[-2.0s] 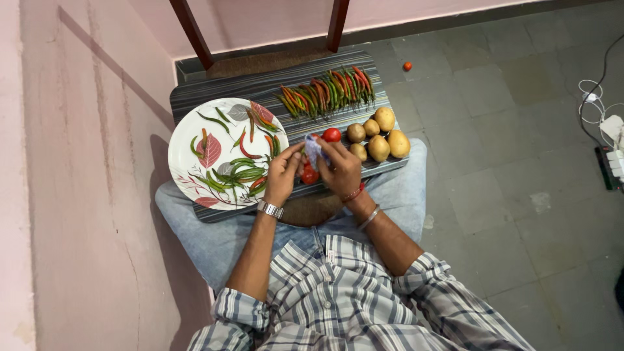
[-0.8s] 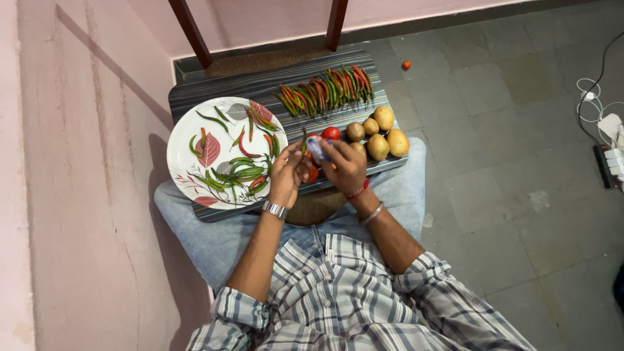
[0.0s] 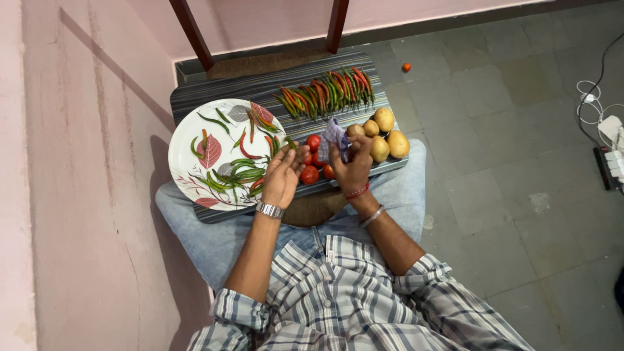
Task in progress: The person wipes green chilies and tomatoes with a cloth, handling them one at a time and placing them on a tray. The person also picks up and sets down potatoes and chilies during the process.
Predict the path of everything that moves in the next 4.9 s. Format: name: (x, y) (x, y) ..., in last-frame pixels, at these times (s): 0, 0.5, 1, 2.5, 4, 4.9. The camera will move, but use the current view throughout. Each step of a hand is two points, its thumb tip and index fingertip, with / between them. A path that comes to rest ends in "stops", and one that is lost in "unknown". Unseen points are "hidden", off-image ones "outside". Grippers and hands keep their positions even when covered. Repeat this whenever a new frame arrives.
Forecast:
purple checked cloth: (333, 139) (306, 142) (306, 135) (289, 156) (298, 160) (308, 152)
long dark green chili: (215, 122) (215, 122) (215, 122) (215, 122) (215, 122) (236, 128)
left hand: (291, 152)/(297, 144) (292, 151)/(295, 143) (293, 153)/(298, 146) (281, 152)/(274, 132) (282, 145)/(277, 132) (240, 134)/(236, 124)
right hand: (332, 144)/(350, 139) (312, 156)/(318, 142) (301, 156)/(304, 149) (358, 79)/(363, 83) (303, 168)/(294, 146) (314, 161)/(307, 146)

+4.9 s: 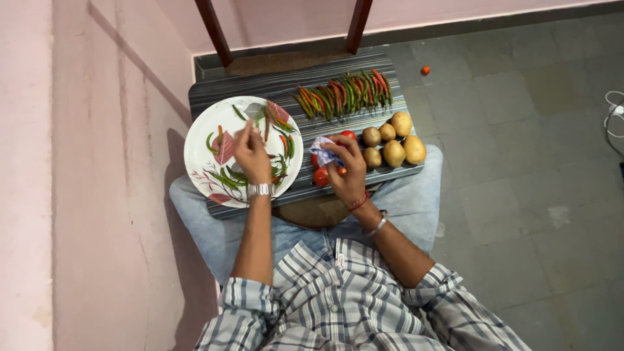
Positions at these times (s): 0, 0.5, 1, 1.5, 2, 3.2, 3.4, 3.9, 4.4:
purple checked cloth: (325, 151) (334, 139) (327, 146) (324, 153) (323, 157) (334, 138) (323, 148) (327, 145) (354, 132)
long dark green chili: (253, 124) (315, 145) (327, 132) (326, 134) (324, 135) (314, 152) (317, 146) (324, 131) (328, 145)
left hand: (257, 131)/(254, 120) (314, 146)/(319, 132) (312, 154)/(320, 148) (314, 155)/(322, 144) (313, 157)/(318, 140) (308, 153)/(319, 140) (304, 152)/(314, 137) (317, 159)/(320, 141) (322, 162)/(329, 148)
right hand: (330, 160)/(324, 144) (338, 151)/(331, 134) (333, 157)/(324, 143) (330, 161)/(324, 148) (327, 164)/(321, 151) (341, 150)/(335, 133) (330, 160)/(323, 143) (333, 155)/(326, 140) (357, 139)/(359, 121)

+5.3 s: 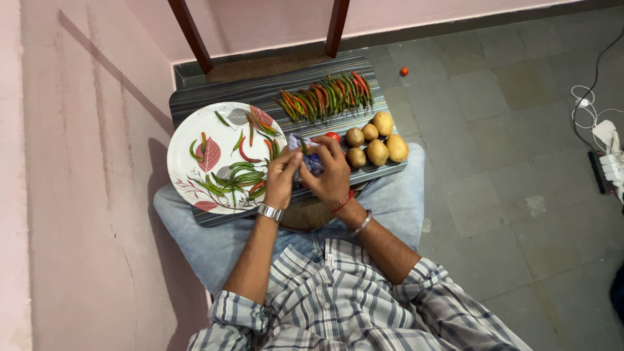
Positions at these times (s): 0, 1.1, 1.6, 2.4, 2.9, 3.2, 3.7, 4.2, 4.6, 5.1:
purple checked cloth: (305, 153) (291, 161) (299, 157) (322, 151) (314, 158) (310, 157) (301, 160) (306, 155) (304, 158) (307, 153)
curved red chili: (244, 154) (244, 154) (244, 154) (253, 146) (258, 141) (251, 135) (280, 139) (299, 133) (298, 137) hidden
left hand: (300, 155)/(307, 149) (279, 150)/(278, 134) (292, 156)/(284, 135) (254, 149)/(245, 150) (249, 150)/(243, 151) (249, 141)/(247, 138) (280, 147)/(282, 140) (292, 158)/(298, 147) stops
right hand: (300, 162)/(310, 151) (326, 95)/(333, 92) (306, 115)/(308, 114) (333, 147)/(322, 141) (315, 159)/(313, 155) (307, 165)/(308, 144) (300, 170)/(296, 155) (310, 170)/(301, 157) (307, 172)/(299, 161) (310, 168)/(303, 156)

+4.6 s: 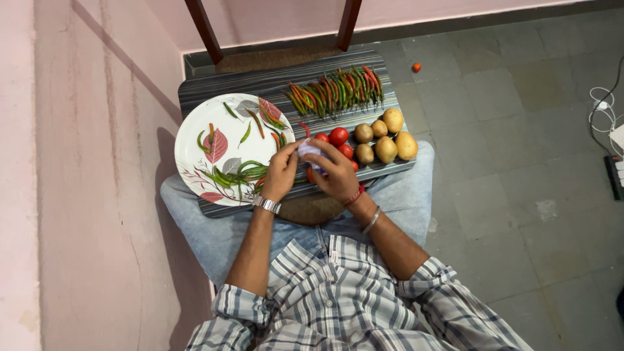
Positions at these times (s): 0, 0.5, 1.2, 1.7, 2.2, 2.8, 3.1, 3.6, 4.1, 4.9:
purple checked cloth: (311, 153) (314, 147) (318, 147) (317, 148) (313, 151) (351, 135) (319, 148) (314, 159) (281, 149) (270, 143)
curved red chili: (306, 132) hidden hidden hidden hidden (305, 142) (302, 149) (302, 142) (318, 84) hidden
left hand: (297, 153)/(304, 139) (298, 154)/(307, 143) (297, 155)/(306, 136) (296, 152)/(308, 137) (294, 150)/(308, 138) (301, 150)/(311, 148) (304, 153)/(311, 147) (307, 152)/(315, 147) (266, 141)/(277, 141) (259, 145)/(266, 136)
right hand: (314, 167)/(306, 156) (317, 163)/(310, 150) (319, 161)/(314, 147) (319, 163)/(311, 151) (318, 165)/(309, 158) (344, 142)/(357, 130) (313, 161)/(322, 147) (311, 150)/(313, 141) (323, 90)/(327, 83) (290, 135)/(295, 132)

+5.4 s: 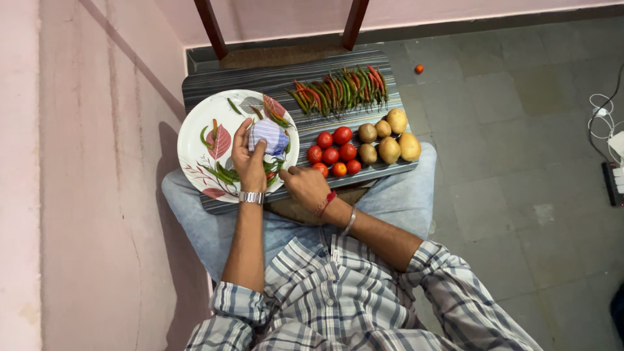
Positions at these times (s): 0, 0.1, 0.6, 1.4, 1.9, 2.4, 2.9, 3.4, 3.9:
purple checked cloth: (269, 138) (270, 138) (285, 148) (278, 156) (281, 152) (275, 159) (279, 160) (253, 158) (253, 159)
bright green chili: (280, 170) (280, 169) (300, 135) (278, 149) (283, 148) (279, 172) (273, 161) (281, 167) hidden
left hand: (265, 141)/(250, 119) (266, 141)/(250, 119) (267, 137)/(282, 126) (288, 143)/(289, 147) (239, 147)/(278, 139) (231, 146)/(264, 163) (238, 143)/(277, 159) (208, 150)/(242, 161) (211, 147)/(244, 160)
right hand: (288, 184)/(285, 178) (287, 185)/(282, 175) (319, 142)/(321, 138) (298, 164)/(298, 160) (297, 160)/(301, 154) (288, 175)/(292, 171) (289, 169)/(292, 166) (296, 170)/(300, 166) (335, 95)/(336, 94)

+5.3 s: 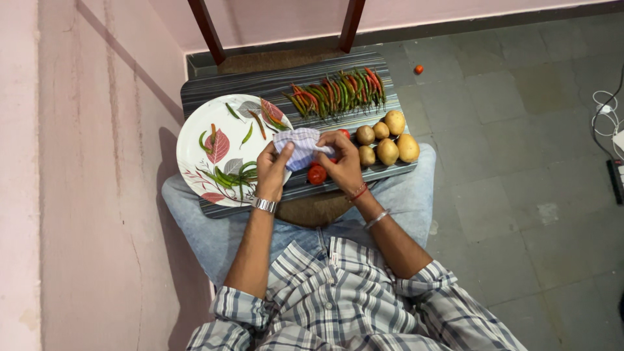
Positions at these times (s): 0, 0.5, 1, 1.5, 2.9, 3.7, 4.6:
purple checked cloth: (302, 146) (309, 153) (312, 139) (309, 157) (312, 153) (312, 150) (319, 148)
left hand: (292, 145)/(292, 139) (300, 154)/(292, 133) (302, 156)/(294, 144) (297, 158)/(289, 153) (298, 156)/(295, 143) (303, 149)/(309, 141) (255, 133)/(252, 130)
right hand: (317, 154)/(320, 143) (317, 151)/(316, 137) (328, 153)/(333, 143) (322, 161)/(335, 148) (319, 158)/(322, 145) (312, 156)/(312, 137) (318, 153)/(321, 137)

